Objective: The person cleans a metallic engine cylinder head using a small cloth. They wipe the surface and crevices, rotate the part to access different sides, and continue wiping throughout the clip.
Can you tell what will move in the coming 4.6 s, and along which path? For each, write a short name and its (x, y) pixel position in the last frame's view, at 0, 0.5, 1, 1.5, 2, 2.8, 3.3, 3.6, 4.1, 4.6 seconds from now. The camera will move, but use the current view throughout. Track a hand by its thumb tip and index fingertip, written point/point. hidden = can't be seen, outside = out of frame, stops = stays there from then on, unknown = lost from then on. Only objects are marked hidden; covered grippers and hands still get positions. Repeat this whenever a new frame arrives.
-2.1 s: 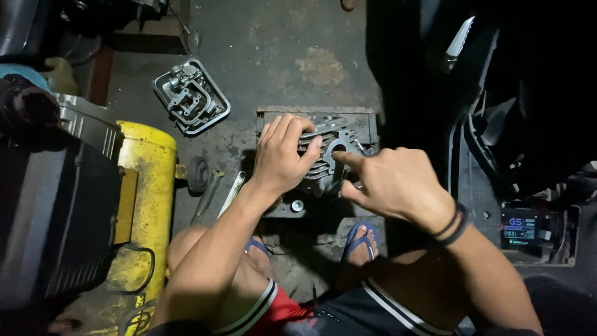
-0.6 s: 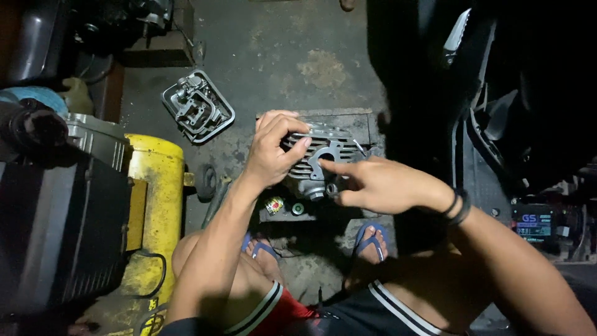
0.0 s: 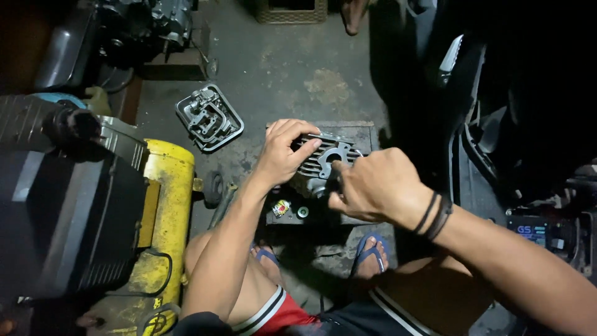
right hand: (328, 193)/(342, 167) (313, 203)/(340, 162) (314, 202)/(338, 161) (312, 199)/(333, 165) (319, 196)/(332, 166) (347, 141)/(326, 146) (380, 138)/(347, 155) (385, 144)/(358, 165) (372, 145)/(351, 168) (378, 149)/(355, 171)

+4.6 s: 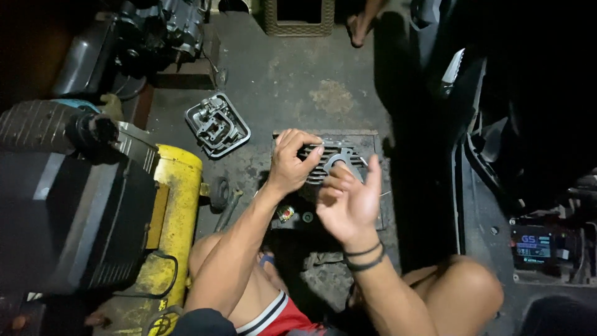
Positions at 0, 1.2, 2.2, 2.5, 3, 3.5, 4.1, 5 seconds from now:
right hand: (379, 155)/(356, 176) (357, 175)/(357, 183) (352, 174)/(354, 175) (333, 198)/(339, 173) (339, 212)/(340, 179) (328, 204)/(343, 178) (324, 200)/(340, 174) (332, 204)/(336, 175)

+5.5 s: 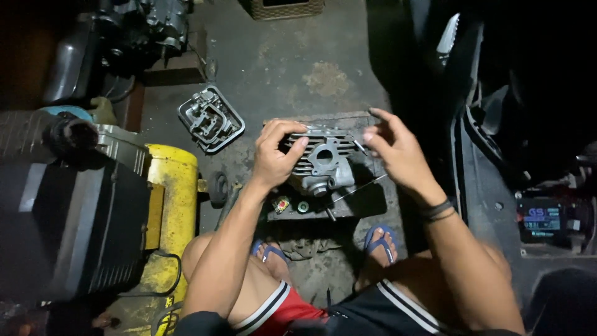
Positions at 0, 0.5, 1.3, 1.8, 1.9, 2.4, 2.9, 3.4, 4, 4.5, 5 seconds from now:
finned metal cylinder head: (319, 159) (314, 158) (309, 150) stops
small yellow tube of polish: (282, 203) (282, 203) (282, 203) (282, 203) (282, 203) (282, 203) (277, 204) (279, 210) (296, 164) (307, 165) (306, 168)
left hand: (308, 137)/(305, 131) (271, 129)/(269, 121) (270, 132)/(261, 122) (269, 174)/(261, 161) (267, 176)/(261, 165) (267, 186)/(261, 173) (279, 207)/(269, 190) (277, 215)/(269, 207) (304, 174)/(300, 162) (312, 174)/(311, 166) (311, 175)/(311, 168)
right hand: (364, 137)/(371, 109) (347, 131)/(352, 119) (363, 121)/(372, 101) (387, 118)/(395, 91) (388, 119)/(396, 92) (390, 122)/(404, 92) (376, 137)/(395, 98) (367, 149)/(384, 108) (306, 180)/(312, 142) (315, 174)/(314, 150) (316, 174)/(314, 157)

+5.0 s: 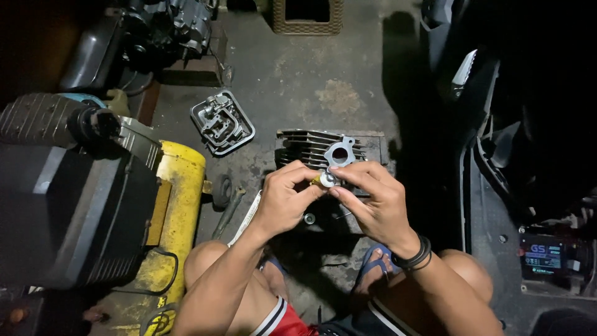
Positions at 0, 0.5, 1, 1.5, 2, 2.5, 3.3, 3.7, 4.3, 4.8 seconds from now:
small yellow tube of polish: (323, 180) (322, 180) (316, 187) (292, 200) (291, 207) (283, 205) stops
left hand: (326, 188)/(326, 181) (326, 188)/(325, 185) (316, 198)/(311, 193) (290, 211)/(282, 204) (292, 214)/(284, 208) (280, 184)/(272, 166) (286, 163)/(275, 142) (227, 178)/(213, 160) (160, 224)/(129, 208) (180, 228)/(149, 212)
right hand: (332, 187)/(333, 170) (332, 188)/(332, 172) (371, 175)/(373, 151) (401, 158)/(406, 133) (407, 158)/(408, 136) (402, 153)/(403, 132) (388, 148)/(390, 125) (356, 139)/(355, 112) (266, 163)/(255, 133) (246, 183)/(231, 151)

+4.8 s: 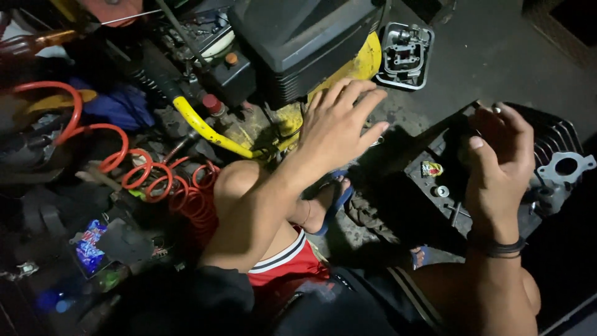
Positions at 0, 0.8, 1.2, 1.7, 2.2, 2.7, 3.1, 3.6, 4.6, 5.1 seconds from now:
small white cloth: hidden hidden hidden hidden hidden hidden hidden hidden outside (574, 196)
left hand: (384, 124)/(382, 92) (293, 89)/(263, 50) unknown
right hand: (472, 142)/(500, 108) (388, 109)/(405, 69) unknown

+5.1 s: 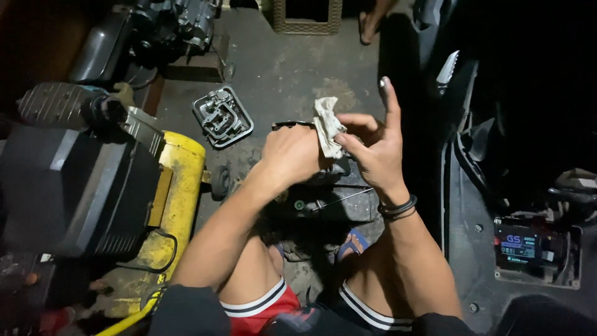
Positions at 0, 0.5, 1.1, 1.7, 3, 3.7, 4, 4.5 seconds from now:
finned metal cylinder head: (326, 168) (326, 168) (326, 168) (311, 149) (321, 150) stops
small white cloth: (327, 126) (307, 135) (265, 126) (295, 115) (322, 109) stops
left hand: (309, 152)/(304, 158) (316, 136)/(317, 109) (269, 121)/(262, 109) (315, 126)/(304, 121) (341, 123)/(332, 115) stops
right hand: (338, 138)/(392, 82) (315, 130)/(354, 73) (352, 135)/(373, 100) (356, 139)/(367, 112) (361, 160)/(349, 144) (368, 164)/(357, 152) (370, 160)/(353, 151) (368, 154)/(354, 151)

